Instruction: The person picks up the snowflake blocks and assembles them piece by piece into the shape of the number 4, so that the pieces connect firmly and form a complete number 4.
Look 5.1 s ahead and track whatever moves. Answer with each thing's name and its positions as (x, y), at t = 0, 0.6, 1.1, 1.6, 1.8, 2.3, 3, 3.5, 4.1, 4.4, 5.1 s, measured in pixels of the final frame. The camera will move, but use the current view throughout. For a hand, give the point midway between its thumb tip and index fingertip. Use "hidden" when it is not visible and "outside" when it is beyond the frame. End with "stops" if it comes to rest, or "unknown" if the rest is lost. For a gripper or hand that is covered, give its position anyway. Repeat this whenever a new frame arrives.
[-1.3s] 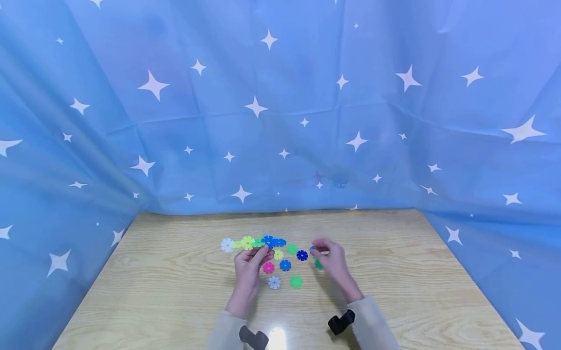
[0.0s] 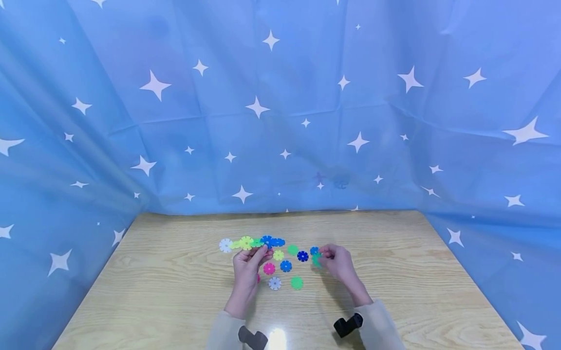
multicolored snowflake block assembly: (256, 243) (257, 244) (257, 244) (258, 244) (258, 244) (260, 245) (263, 238) (267, 226) stops
dark green snowflake block: (316, 262) (305, 245) (295, 244) (292, 244) (293, 245) (292, 248) (287, 252) (285, 248) (283, 247) (281, 248) (272, 250)
left hand: (273, 247) (274, 247) (274, 247) (274, 248) (275, 249) (278, 250) (276, 247) (281, 246) (286, 248) (284, 249) (275, 250)
right hand: (326, 258) (316, 245) (307, 243) (304, 244) (304, 243) (303, 248) (299, 252) (297, 249) (293, 249) (291, 249) (304, 245)

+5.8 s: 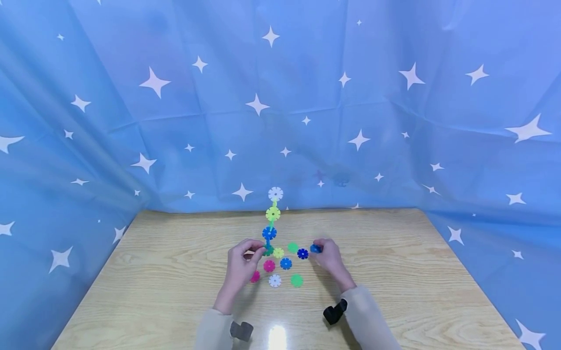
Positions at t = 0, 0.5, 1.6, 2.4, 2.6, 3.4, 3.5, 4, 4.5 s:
blue snowflake block: (316, 249) (312, 246) (313, 246) (296, 247) (293, 247) (283, 247) stops
right hand: (319, 249) (322, 248) (323, 246) (306, 245) (303, 245) (294, 243) stops

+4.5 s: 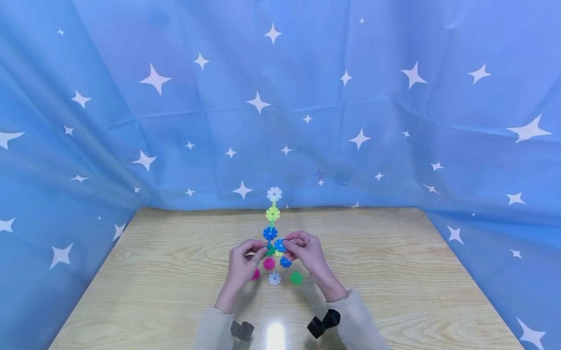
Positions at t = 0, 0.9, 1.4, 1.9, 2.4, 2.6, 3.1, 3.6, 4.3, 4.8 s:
dark green snowflake block: (271, 250) (271, 252) (267, 251) (267, 253) (267, 253) (267, 254) (266, 254) (263, 247) (259, 247) (259, 248)
blue snowflake block: (280, 245) (278, 248) (272, 245) (272, 247) (272, 247) (272, 248) (271, 248) (272, 244) (268, 244) (267, 245)
right hand: (291, 242) (288, 241) (284, 244) (283, 247) (283, 248) (282, 249) (280, 249) (294, 240) (309, 249) (309, 254)

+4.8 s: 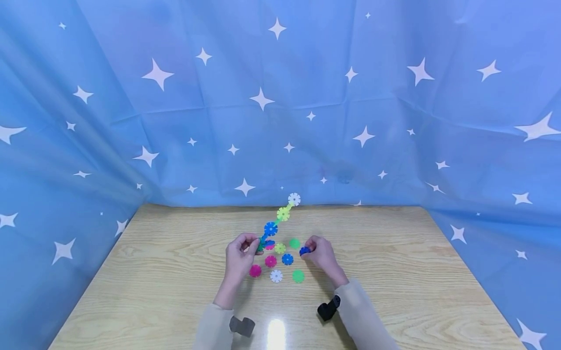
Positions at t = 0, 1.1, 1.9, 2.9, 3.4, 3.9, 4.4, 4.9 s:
navy snowflake block: (305, 251) (283, 245) (281, 247) (280, 249) (280, 247) stops
right hand: (311, 253) (294, 243) (292, 245) stops

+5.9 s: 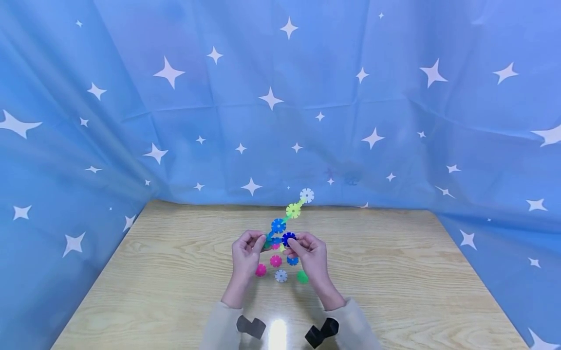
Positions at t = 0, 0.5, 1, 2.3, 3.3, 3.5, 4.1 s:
multicolored snowflake block assembly: (286, 218) (286, 219) (285, 220) (286, 213) (262, 212) stops
dark green snowflake block: (266, 242) (267, 243) (266, 244) (262, 235) (238, 233) (234, 232) (233, 232)
blue snowflake block: (276, 240) (275, 241) (275, 242) (272, 235) (250, 233) (246, 232) (245, 232)
navy snowflake block: (288, 239) (287, 240) (286, 240) (283, 234) (260, 233) stops
right hand: (296, 240) (294, 242) (292, 242) (294, 236) (306, 242) (309, 245) (308, 247)

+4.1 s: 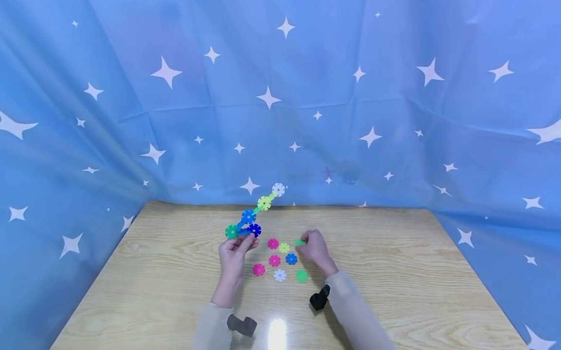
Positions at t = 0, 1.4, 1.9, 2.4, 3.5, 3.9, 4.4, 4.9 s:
multicolored snowflake block assembly: (256, 210) (264, 214) (266, 216) (265, 215) (266, 213) (259, 210) stops
light green snowflake block: (300, 243) (275, 234) (273, 235) (272, 233) (274, 232) (269, 229) stops
right hand: (307, 247) (284, 231) (283, 232) (281, 231) (289, 231) (301, 256) (306, 273) (309, 278)

